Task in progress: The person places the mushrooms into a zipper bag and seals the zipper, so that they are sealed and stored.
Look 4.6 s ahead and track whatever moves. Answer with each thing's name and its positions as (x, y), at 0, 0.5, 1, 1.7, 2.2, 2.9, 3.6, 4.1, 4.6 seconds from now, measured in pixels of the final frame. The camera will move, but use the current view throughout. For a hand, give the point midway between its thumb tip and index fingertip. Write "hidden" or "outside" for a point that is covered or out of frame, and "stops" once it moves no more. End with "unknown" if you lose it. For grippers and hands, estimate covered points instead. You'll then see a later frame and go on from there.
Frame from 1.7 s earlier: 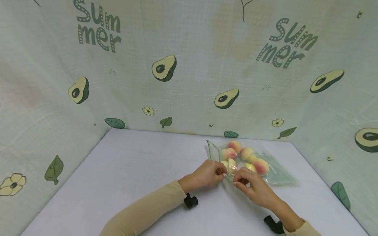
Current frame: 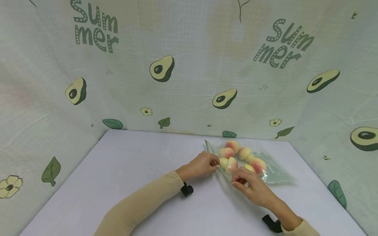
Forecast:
left hand: (219, 169) (218, 166) (216, 163) (215, 157) (214, 154) (212, 152) (210, 150) (207, 148) (205, 148)

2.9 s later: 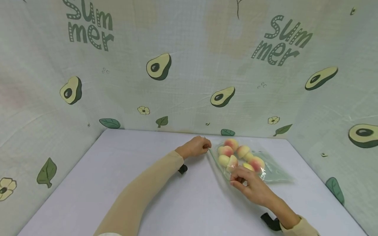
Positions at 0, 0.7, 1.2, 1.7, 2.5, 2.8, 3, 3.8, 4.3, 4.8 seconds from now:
left hand: (210, 150) (208, 149) (205, 147) (203, 146) (201, 146) (201, 146) (201, 146) (203, 146) (209, 150) (206, 158)

